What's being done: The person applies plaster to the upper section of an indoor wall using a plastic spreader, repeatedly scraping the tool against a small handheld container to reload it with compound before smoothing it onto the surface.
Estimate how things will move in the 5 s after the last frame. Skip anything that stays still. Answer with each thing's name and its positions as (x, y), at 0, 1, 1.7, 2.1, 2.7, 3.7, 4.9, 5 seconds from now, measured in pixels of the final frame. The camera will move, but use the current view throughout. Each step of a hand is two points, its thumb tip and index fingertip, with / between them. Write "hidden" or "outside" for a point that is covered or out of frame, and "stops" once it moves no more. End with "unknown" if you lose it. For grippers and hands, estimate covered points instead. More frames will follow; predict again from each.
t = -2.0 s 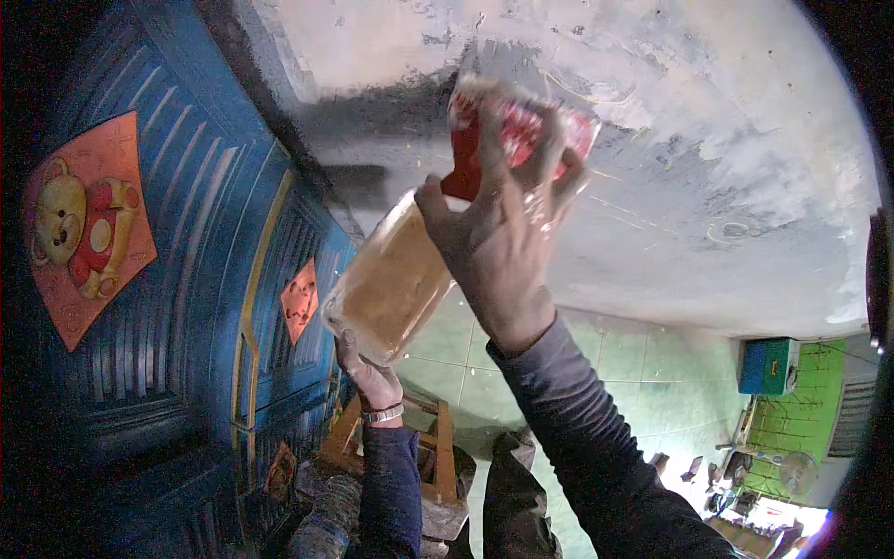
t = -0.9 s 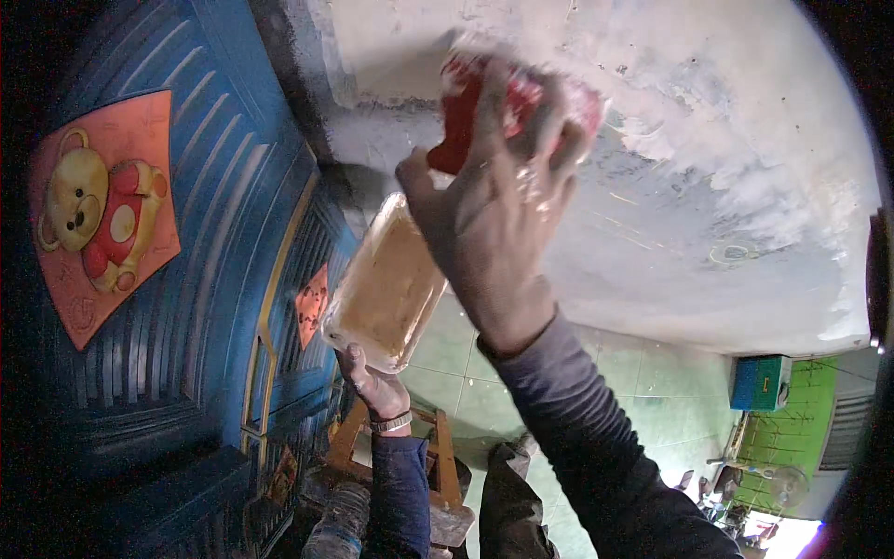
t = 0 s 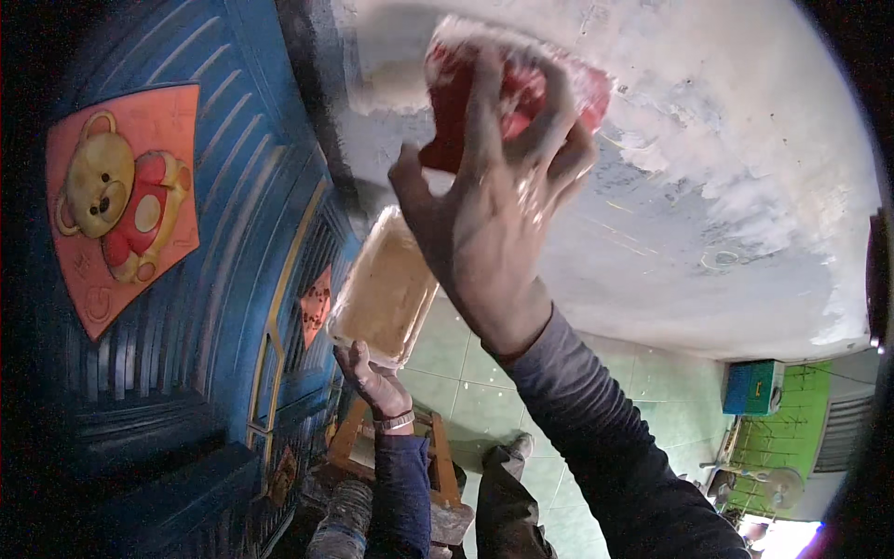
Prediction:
red plastic spreader: (510, 105) (569, 190) (573, 158) (599, 103) (571, 205) (536, 228) (606, 411) (605, 443)
rectangular plastic plaster container: (386, 289) (383, 293) (388, 294) (384, 293) (382, 291) (381, 290) (459, 302) (482, 334)
left hand: (358, 341)/(341, 325) (352, 345)/(334, 336) (350, 343)/(343, 328) (346, 342)/(338, 328) (343, 341)/(340, 324) (345, 344)/(336, 327) (399, 341)/(381, 321) (416, 369)/(394, 332)
right hand: (427, 155)/(490, 48) (501, 233)/(556, 150) (505, 187)/(558, 120) (515, 152)/(568, 53) (520, 228)/(561, 170) (487, 256)/(519, 200) (672, 400)/(610, 383) (665, 435)/(614, 417)

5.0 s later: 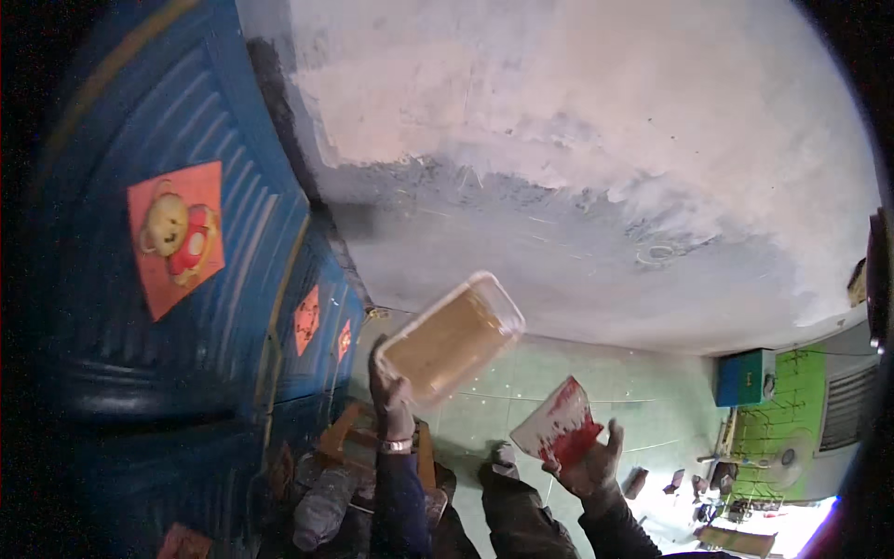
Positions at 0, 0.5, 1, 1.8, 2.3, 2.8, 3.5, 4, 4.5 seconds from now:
red plastic spreader: (560, 426) (668, 437) (758, 485) (631, 469) (622, 493) (645, 529) (661, 537) (706, 511) outside
rectangular plastic plaster container: (448, 340) (505, 445) (642, 517) (610, 469) (657, 501) (628, 518) (591, 517) (603, 511) (550, 474)
left hand: (394, 370)/(375, 342) (450, 496)/(427, 452) outside/(527, 529) (559, 504)/(518, 438) (642, 519)/(606, 463) (620, 520)/(584, 471) (579, 512)/(561, 484) (584, 488)/(580, 468) (481, 489)/(458, 454)
right hand: (616, 416)/(568, 403) (682, 464)/(656, 435) (756, 479)/(767, 467) (653, 465)/(632, 463) (645, 485)/(626, 477) (661, 528)/(638, 523) (675, 530)/(661, 533) (738, 488)/(718, 492) outside/(660, 556)

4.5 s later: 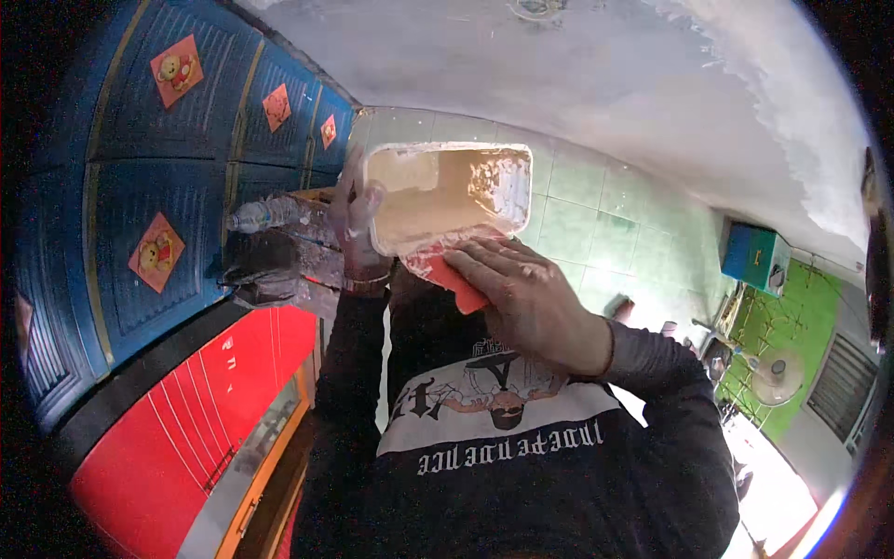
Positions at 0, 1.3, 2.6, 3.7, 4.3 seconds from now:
red plastic spreader: (458, 267) (370, 196) (432, 57) (364, 61) (318, 3)
rectangular plastic plaster container: (446, 197) (386, 139) (380, 164) (349, 142) (326, 129)
left hand: (369, 184)/(367, 163) (315, 142)/(321, 106) (320, 170)/(325, 150) (328, 167)/(329, 157) (324, 156)/(325, 151)
right hand: (484, 294)/(453, 245) (390, 222)/(368, 179) (460, 70)/(446, 46) (395, 59)/(361, 48) (297, 17)/outside

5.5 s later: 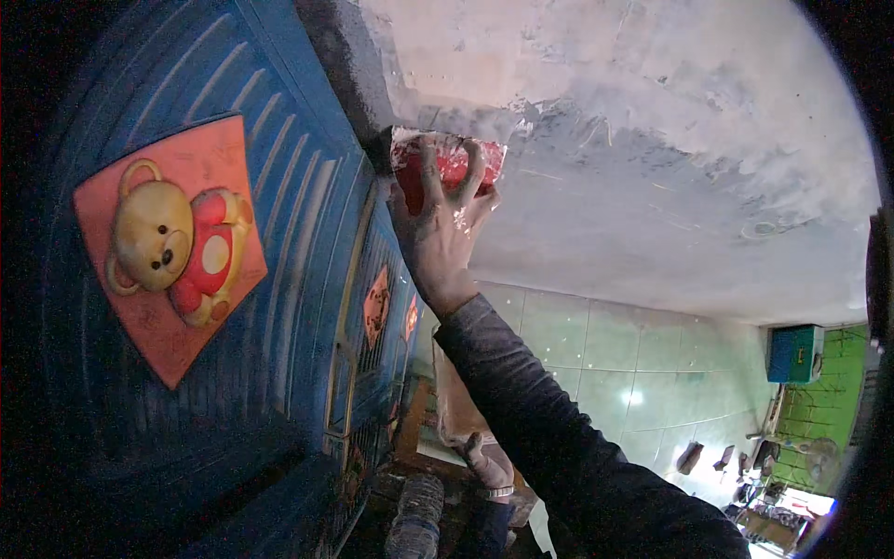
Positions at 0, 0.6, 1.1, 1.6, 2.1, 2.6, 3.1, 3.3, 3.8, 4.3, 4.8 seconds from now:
red plastic spreader: (443, 166) (514, 158) (437, 90) (445, 210) (516, 166) (488, 217) (520, 210) (544, 113) (507, 220) (572, 210) (530, 219)
rectangular plastic plaster container: (460, 390) (478, 384) stops
left hand: (473, 432)/(463, 425) (478, 434)/(468, 418) (485, 433)/(466, 420) (479, 437)/(455, 418) (483, 431)/(459, 412) stops
right hand: (403, 189)/(431, 136) (449, 193)/(494, 134) (375, 138)/(411, 62) (417, 230)/(435, 181) (459, 198)/(493, 130) (452, 235)/(476, 188) (488, 229)/(513, 171) (486, 153)/(525, 80) (481, 240)/(499, 191) (527, 234)/(559, 176) (498, 243)/(517, 198)

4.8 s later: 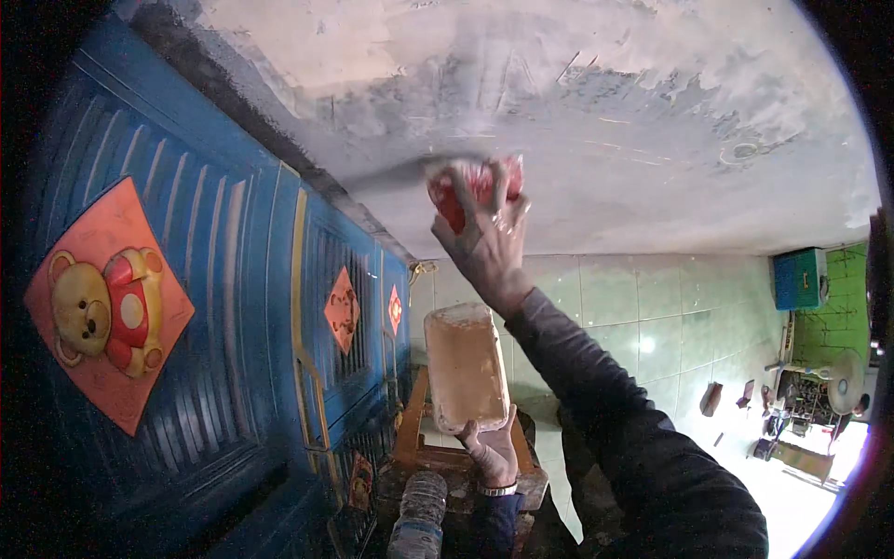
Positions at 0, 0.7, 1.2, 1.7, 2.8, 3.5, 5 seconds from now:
red plastic spreader: (474, 190) (574, 145) (514, 212) (490, 201) (561, 195) (542, 207) (651, 131)
right hand: (447, 223)/(454, 171) (524, 185)/(554, 111) (490, 233)/(501, 189) (464, 227)/(474, 169) (532, 221)/(547, 163) (517, 230)/(532, 182) (607, 161)/(643, 111)

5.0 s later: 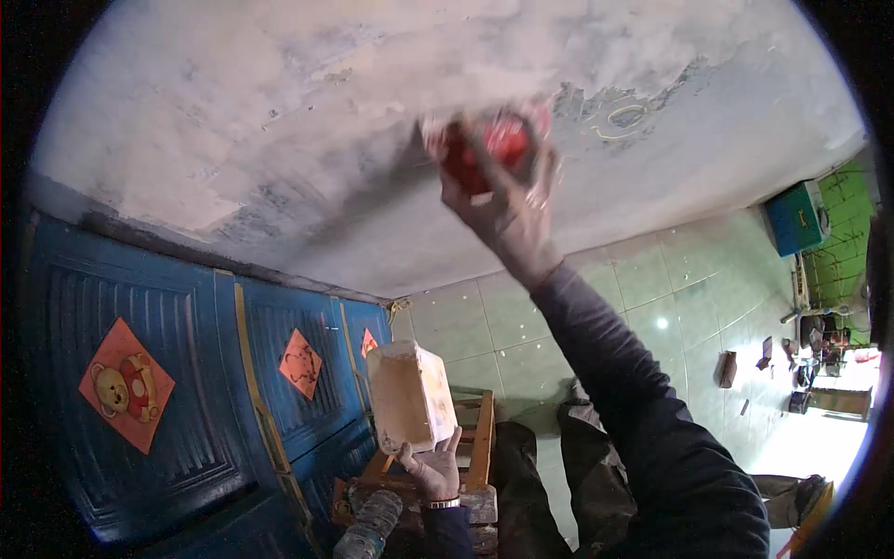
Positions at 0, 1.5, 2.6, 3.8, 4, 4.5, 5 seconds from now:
red plastic spreader: (486, 147) (518, 142) (561, 143) (618, 131) (601, 128) (618, 151) (638, 137)
left hand: (402, 445)/(405, 418) (417, 444)/(404, 422) (409, 450)/(396, 426) (402, 450)/(388, 428) (403, 451)/(390, 428) (401, 450)/(390, 427) (407, 442)/(397, 420)
right hand: (454, 193)/(460, 135) (489, 198)/(500, 119) (529, 195)/(550, 120) (587, 177)/(610, 110) (574, 169)/(595, 101) (584, 185)/(609, 131) (608, 183)/(635, 117)

